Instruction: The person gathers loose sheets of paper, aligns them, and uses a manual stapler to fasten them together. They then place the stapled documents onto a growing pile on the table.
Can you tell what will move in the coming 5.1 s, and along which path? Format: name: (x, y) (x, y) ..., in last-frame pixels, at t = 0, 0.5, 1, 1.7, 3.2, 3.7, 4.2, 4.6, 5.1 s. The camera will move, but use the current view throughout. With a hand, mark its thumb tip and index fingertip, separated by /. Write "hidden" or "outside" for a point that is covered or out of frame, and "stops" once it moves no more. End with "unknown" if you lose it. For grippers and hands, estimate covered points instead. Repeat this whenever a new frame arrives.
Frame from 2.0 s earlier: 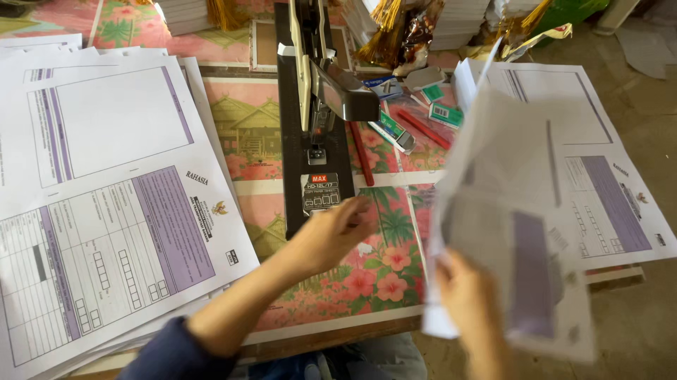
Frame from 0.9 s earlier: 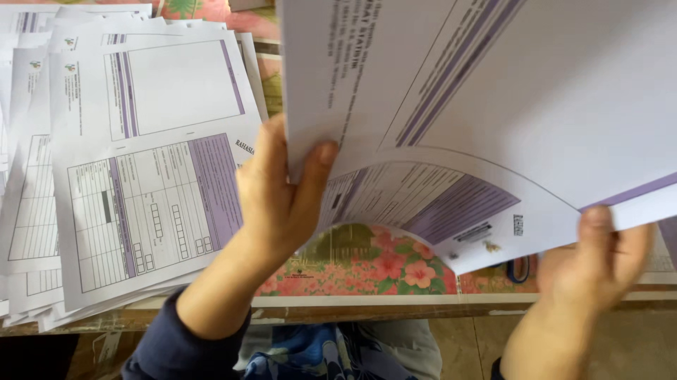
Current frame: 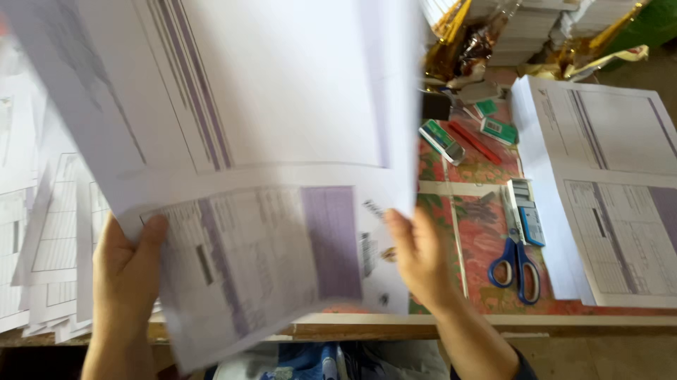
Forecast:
purple-and-white printed form set: (259, 179) (346, 189) (397, 169) (392, 165) (331, 164) (274, 159) (186, 170) stops
purple-and-white printed form set: (613, 185) (613, 185) (613, 185) (613, 185) (613, 185) (613, 185) (613, 185) (612, 175) (628, 193)
heavy-duty lever stapler: (376, 103) (376, 103) (376, 103) (376, 103) (354, 95) (378, 100) stops
left hand: (157, 228)/(159, 204) (283, 194)/(271, 185) (338, 166)/(324, 156) (336, 166)/(324, 159) (282, 164)/(273, 156) (206, 165)/(190, 153) (112, 182)/(120, 200) (111, 194)/(104, 193) (181, 175)/(171, 155)
right hand: (393, 223)/(389, 220) (429, 203)/(433, 195) (471, 192)/(471, 186) (411, 24)/outside (339, 160)/(352, 124) (498, 118)/(505, 125) (562, 213)/(576, 212) (570, 211)/(576, 212) (597, 252)/(604, 259)

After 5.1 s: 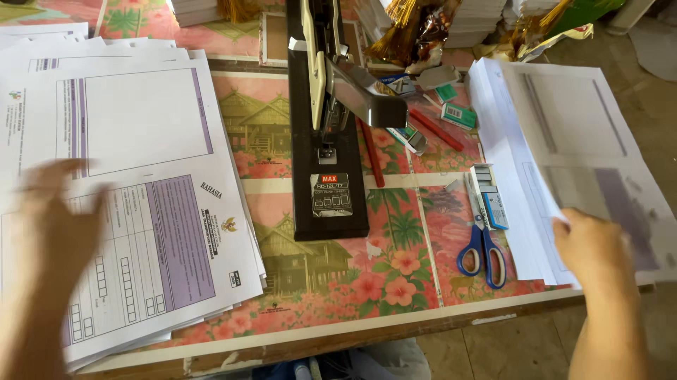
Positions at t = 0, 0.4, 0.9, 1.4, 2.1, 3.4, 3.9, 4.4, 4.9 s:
purple-and-white printed form set: (587, 174) (444, 251) (446, 299) (367, 294) (252, 198) (355, 163) (351, 162) (346, 160) (286, 158)
heavy-duty lever stapler: (328, 116) (328, 116) (328, 116) (328, 116) (328, 116) (328, 116) (328, 116) (311, 79) (313, 88)
left hand: (107, 193)/(90, 170) (390, 208)/(376, 205) (324, 234)/(336, 214) (277, 192)/(265, 177) (134, 259)/(120, 253) (297, 171)/(286, 174) (293, 173)/(289, 179) (297, 169)/(287, 163) (227, 173)/(216, 163)
right hand: (557, 228)/(563, 234) (351, 316)/(354, 323) (495, 237)/(503, 225) (563, 225)/(583, 192) (409, 238)/(406, 219) (431, 180)/(430, 175) outside (277, 137)/(301, 88) (270, 106)/(315, 81)

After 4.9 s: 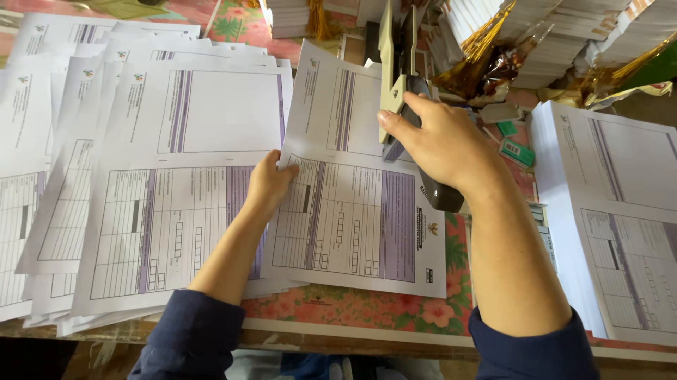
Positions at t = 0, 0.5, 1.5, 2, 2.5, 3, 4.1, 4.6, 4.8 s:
purple-and-white printed form set: (360, 169) (355, 167) (242, 150) (241, 158) stops
purple-and-white printed form set: (629, 216) (629, 216) (629, 216) (665, 214) (577, 251) (527, 250) (512, 236) stops
heavy-duty lever stapler: (402, 111) (403, 105) (448, 133) stops
left hand: (297, 174)/(287, 164) (300, 172)/(287, 162) (160, 191)/(158, 186) (163, 195)/(157, 188) (452, 267)/(450, 256) (449, 264)/(448, 256) (451, 266)/(454, 266) (457, 274)/(453, 271) (460, 274)/(455, 274)
right hand: (376, 121)/(407, 105) (372, 169)/(384, 141) (582, 239)/(589, 241) (610, 238)/(607, 243) (488, 269)/(487, 268) (442, 277)/(442, 272) (451, 282)/(453, 281) (456, 286)/(453, 281) (460, 285)/(460, 280)

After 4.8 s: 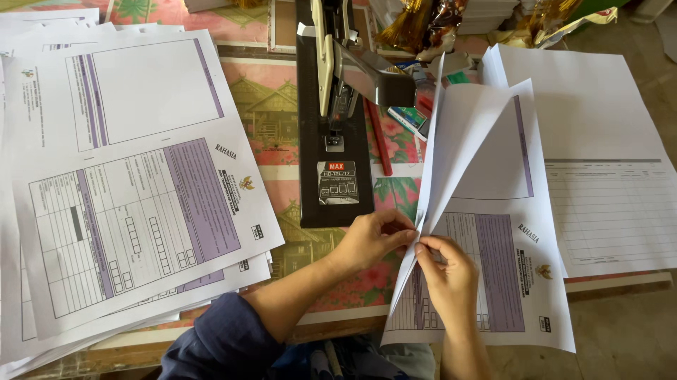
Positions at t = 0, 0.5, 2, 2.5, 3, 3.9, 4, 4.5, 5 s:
purple-and-white printed form set: (450, 201) (436, 206) (310, 252) (285, 239) (234, 262) (399, 164) (411, 161) (400, 173) (242, 212)
purple-and-white printed form set: hidden (495, 212) (460, 236) (522, 263) (646, 317) (646, 317) (646, 317) (646, 317) outside
left hand: (417, 241)/(413, 242) (419, 242)/(428, 242) (224, 278)/(230, 279) (197, 262)/(202, 270) (136, 293)/(137, 298) (273, 216)/(241, 187) (272, 213)/(251, 188) (274, 225)/(252, 206) (153, 237)/(147, 237)
right hand: (419, 253)/(419, 247) (433, 252)/(434, 251) (521, 291)/(529, 294) unknown

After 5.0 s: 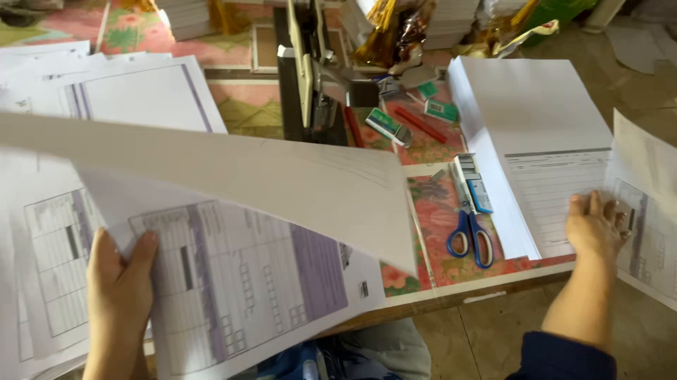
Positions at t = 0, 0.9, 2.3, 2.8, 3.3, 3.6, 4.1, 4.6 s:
purple-and-white printed form set: (233, 211) (238, 242) (353, 153) (348, 154) (347, 155) (339, 152) (335, 155) (324, 155)
purple-and-white printed form set: (640, 206) (512, 138) stops
heavy-duty lever stapler: (315, 95) (315, 95) (315, 95) (315, 95) (315, 95) (315, 95) (294, 83) (292, 82)
left hand: (150, 240)/(144, 240) (142, 286)/(148, 273) (283, 168)/(271, 162) (282, 166)/(261, 147) (279, 170)/(257, 137) (272, 173)/(253, 137) (277, 170)/(251, 141) (262, 172)/(254, 155)
right hand: (581, 196)/(603, 194) (373, 249)/(367, 240) (429, 185)/(433, 177) (419, 180)/(424, 163) (418, 181)/(428, 158) (433, 148)/(450, 122) (263, 86)/(280, 37) (258, 90)/(296, 70)

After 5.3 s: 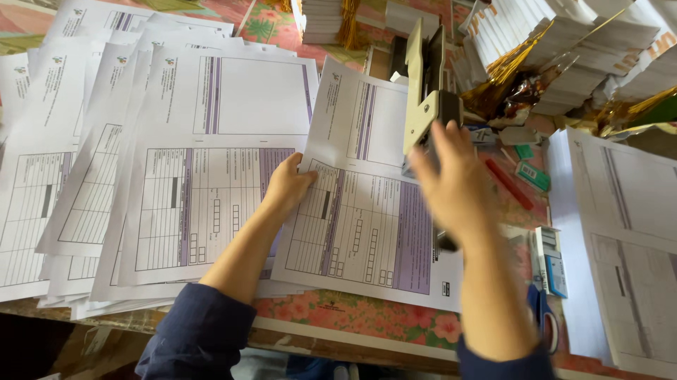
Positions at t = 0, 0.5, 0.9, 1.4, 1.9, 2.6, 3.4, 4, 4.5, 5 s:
purple-and-white printed form set: (376, 179) (356, 181) (226, 148) stops
purple-and-white printed form set: (629, 243) (629, 243) (629, 243) outside outside (554, 374) outside (668, 332) (605, 285) (415, 209)
heavy-duty lever stapler: (431, 121) (440, 144) (440, 144) (440, 144) (440, 144) (440, 144) hidden hidden hidden hidden
left hand: (316, 181)/(310, 169) (293, 180)/(287, 162) (162, 142)/(134, 153) (244, 241)/(243, 216) (314, 272)/(320, 252) (455, 314)/(470, 304) (436, 254)/(435, 223) (430, 241)/(423, 208) (409, 234)/(402, 208) (277, 239)/(269, 233)
right hand: (408, 159)/(429, 134) (531, 96)/(506, 87) (579, 283)/(617, 275) (589, 292)/(612, 291) (594, 316)/(595, 313) (571, 355)/(609, 341) outside outside (629, 314)/(643, 302) (510, 280)/(518, 273)

